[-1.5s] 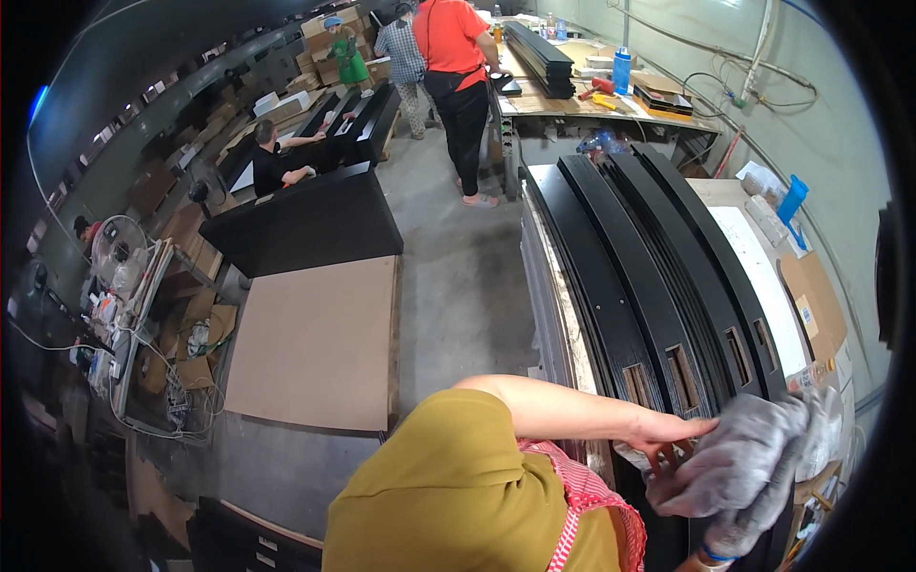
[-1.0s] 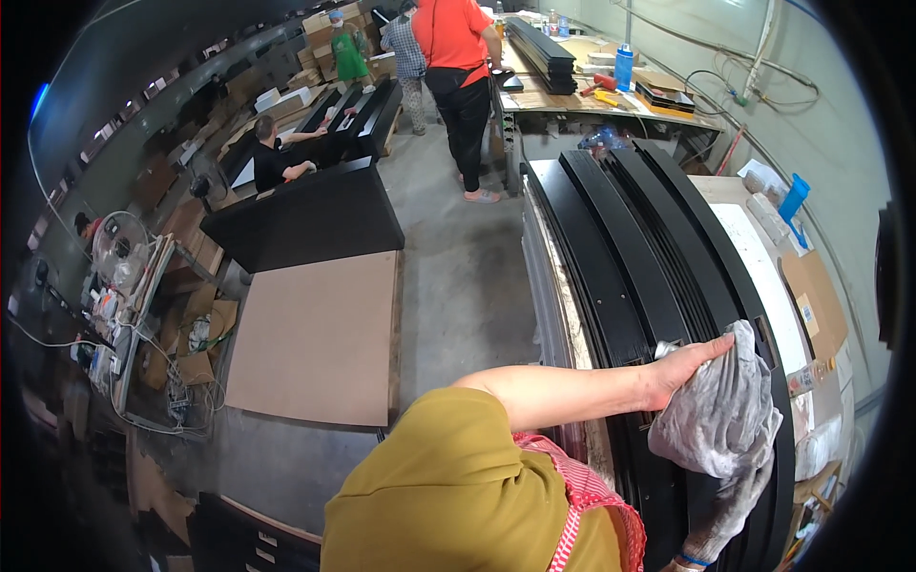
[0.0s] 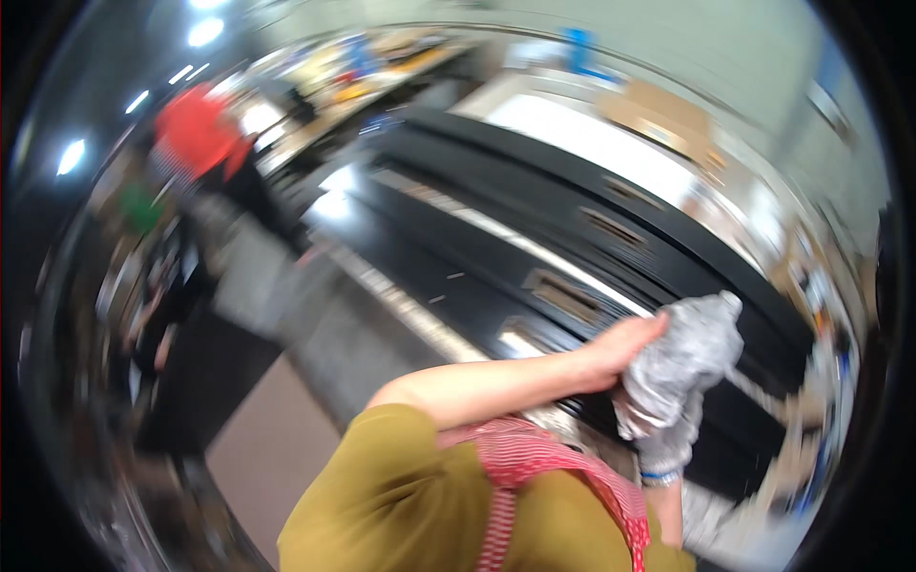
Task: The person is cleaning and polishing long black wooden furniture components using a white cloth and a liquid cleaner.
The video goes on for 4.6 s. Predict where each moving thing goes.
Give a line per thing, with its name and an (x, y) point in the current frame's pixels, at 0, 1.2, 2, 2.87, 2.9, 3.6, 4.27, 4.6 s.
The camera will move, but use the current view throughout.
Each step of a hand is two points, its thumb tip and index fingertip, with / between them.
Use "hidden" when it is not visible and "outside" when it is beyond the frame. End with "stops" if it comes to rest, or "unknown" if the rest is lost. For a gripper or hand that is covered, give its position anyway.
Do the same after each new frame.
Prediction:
white cleaning cloth: (684, 355) (691, 432) (693, 410) (688, 415) (688, 414) (694, 373) (689, 542) (761, 406)
plastic bottle with orange cap: (704, 200) (692, 183) (694, 328) (686, 301) (684, 300) (708, 295) (701, 192) (711, 198)
left hand: (670, 324)/(679, 337) (703, 185)/(695, 170) (673, 341)/(716, 355) (663, 317)/(711, 332) (665, 313)/(712, 327) (682, 302)/(721, 280) (707, 195)/(698, 176) (602, 328)/(642, 287)
right hand: (699, 384)/(662, 356) (679, 447)/(679, 432) (685, 418)/(694, 395) (684, 430)/(687, 401) (684, 431)/(685, 402) (723, 397)/(714, 358) (696, 569)/(707, 543) (722, 448)/(738, 435)

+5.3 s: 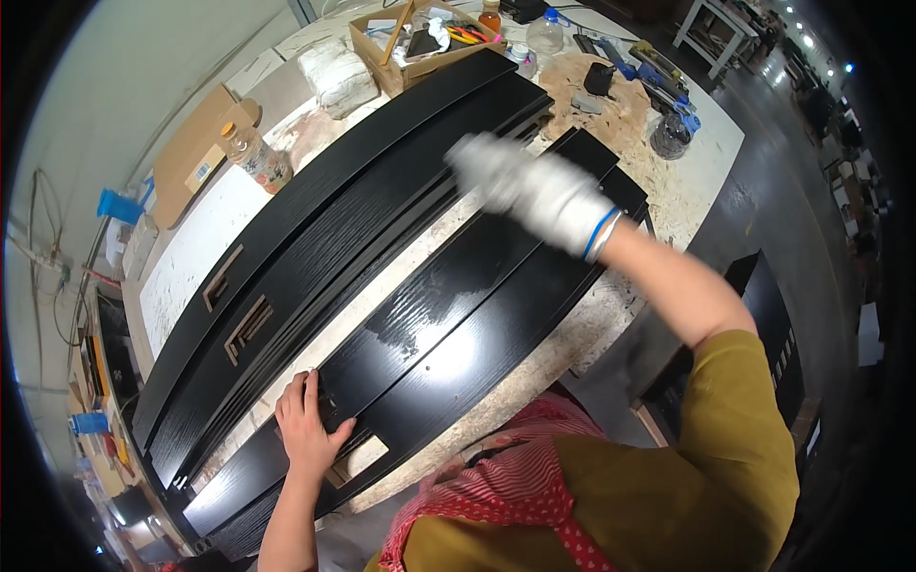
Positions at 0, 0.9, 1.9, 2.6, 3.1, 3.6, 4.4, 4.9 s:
white cleaning cloth: (490, 169) (571, 113) (422, 224) (522, 137) (485, 174) (468, 249) (540, 141) (379, 279)
left hand: (353, 422)/(310, 374) (356, 421)/(310, 373) (365, 417)/(322, 366) (368, 415)/(324, 365) (364, 415)/(321, 363) (352, 423)/(313, 373) (274, 417)/(253, 390) (247, 430)/(249, 429)
right hand: (498, 190)/(479, 174) (557, 134)/(557, 137) (439, 235)/(447, 237) (512, 154)/(503, 155) (499, 182)/(502, 180) (499, 250)/(470, 232) (561, 168)/(532, 143) (392, 299)/(373, 290)

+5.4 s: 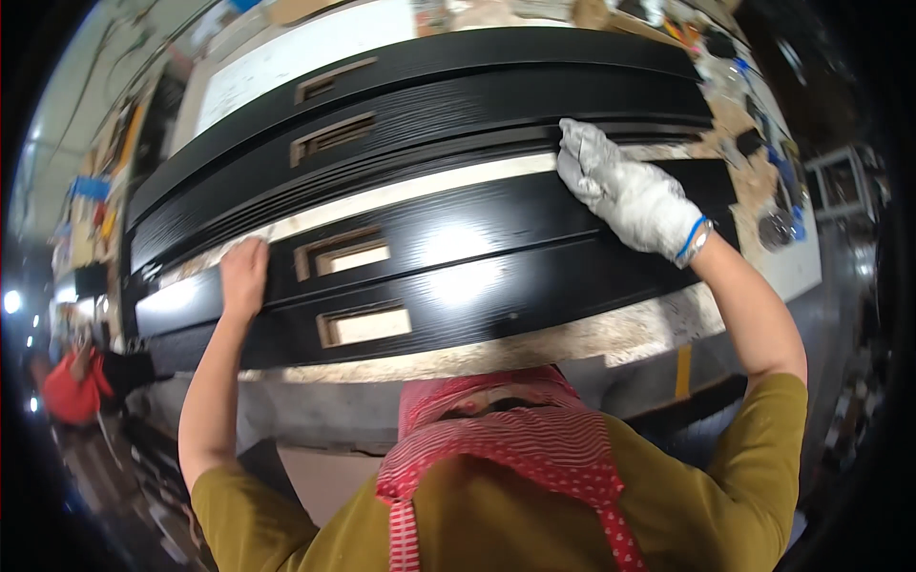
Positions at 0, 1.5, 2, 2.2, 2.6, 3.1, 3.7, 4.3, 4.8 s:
white cleaning cloth: (584, 160) (490, 146) (558, 152) (437, 173) (404, 183) (307, 211) (269, 233) (475, 162) (476, 163)
left hand: (263, 245)/(260, 253) (289, 256)/(282, 250) (288, 256)/(279, 251) (284, 256)/(277, 251) (267, 250)/(260, 258) (265, 248)/(267, 256) (262, 247)/(263, 256) (252, 249)/(252, 258) (254, 251)/(254, 257)
right hand: (595, 178)/(576, 149) (480, 166)/(481, 163) (536, 156)/(535, 164) (450, 209)/(453, 199) (395, 188)/(420, 207) (310, 231)/(325, 222) (298, 239)/(278, 215) (475, 198)/(453, 186) (462, 170)/(456, 157)

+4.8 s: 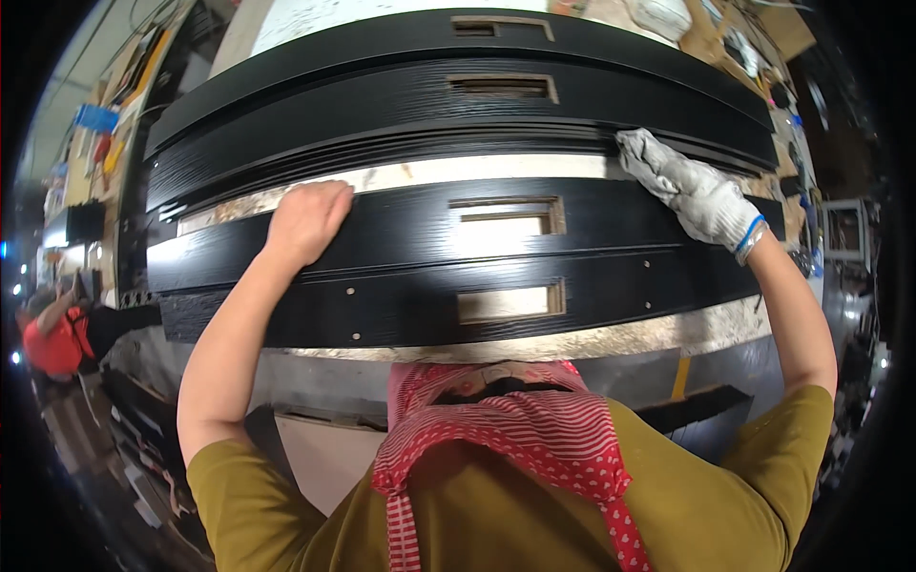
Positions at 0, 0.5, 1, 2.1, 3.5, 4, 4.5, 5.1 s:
white cleaning cloth: (648, 160) (432, 157) (370, 166) (532, 148) (188, 231) (228, 198) (175, 226) (191, 237)
left hand: (348, 194)/(339, 201) (277, 210)/(270, 207) (242, 211)/(246, 218) (237, 210)/(238, 217) (176, 234)/(183, 234) (180, 230)/(183, 229) (167, 228)/(178, 230) (166, 228)/(181, 224)
right hand: (643, 164)/(620, 146) (440, 174)/(415, 150) (373, 183)/(360, 166) (558, 171)/(555, 144) (213, 238)/(196, 219) (241, 210)/(240, 192) (208, 239)/(198, 216) (202, 249)/(193, 235)

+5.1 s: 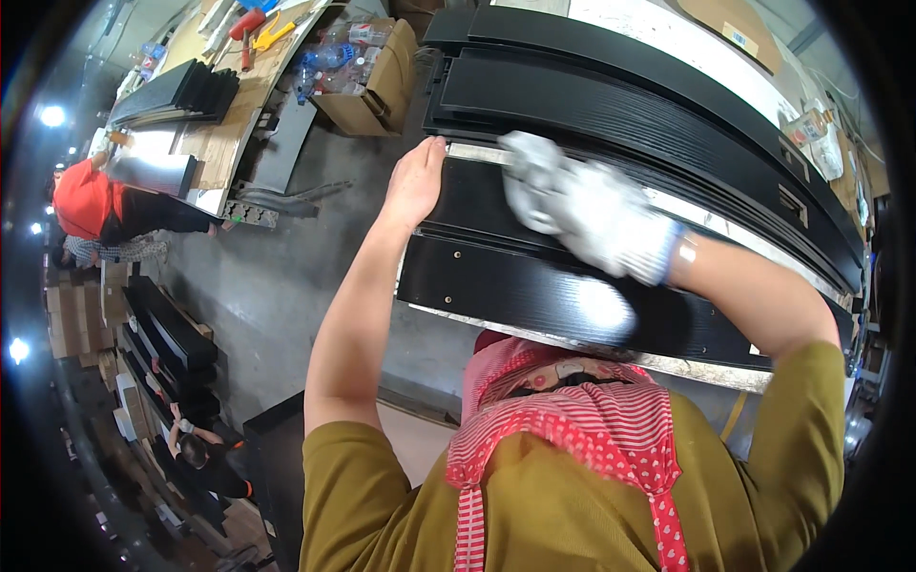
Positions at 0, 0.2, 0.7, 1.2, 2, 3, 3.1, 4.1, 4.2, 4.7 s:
white cleaning cloth: (531, 177) (535, 163) (764, 230) (762, 236) (487, 129) (445, 123) (454, 139) (597, 161) (675, 169) (560, 160)
left hand: (436, 139)/(440, 144) (447, 137)/(450, 139) (420, 137)/(419, 155) (421, 142)/(420, 152) (433, 139)/(433, 149) (632, 280)/(644, 236) (630, 279)/(639, 235) (619, 275)/(635, 232) (588, 272)/(600, 230) (428, 165)/(423, 155)
right hand: (552, 203)/(534, 176) (559, 204)/(557, 199) (751, 240)/(747, 228) (752, 253)/(748, 232) (505, 158)/(498, 141) (467, 154)/(459, 150) (481, 159)/(468, 149) (609, 187)/(593, 174) (692, 197)/(686, 179) (553, 175)/(557, 181)

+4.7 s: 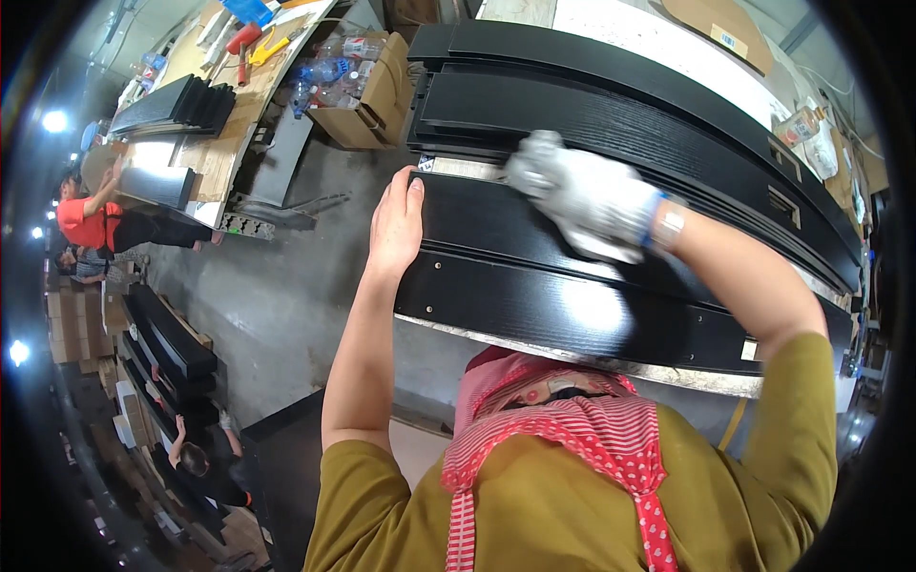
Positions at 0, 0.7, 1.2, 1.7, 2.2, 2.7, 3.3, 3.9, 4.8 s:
white cleaning cloth: (541, 172) (512, 184) (482, 176) (452, 160) (705, 223) (583, 181) (478, 169) (463, 168) (460, 156)
left hand: (414, 180)/(411, 170) (419, 183)/(419, 169) (421, 178)/(421, 167) (424, 178)/(423, 166) (413, 177)/(418, 166) (379, 180)/(384, 170) (413, 181)/(413, 168) stops
right hand: (534, 187)/(539, 192) (473, 183)/(464, 176) (454, 175)/(457, 179) (443, 167)/(441, 163) (701, 242)/(690, 224) (597, 224)/(582, 208) (470, 175)/(465, 182) (453, 166)/(449, 175) (492, 181)/(485, 167)

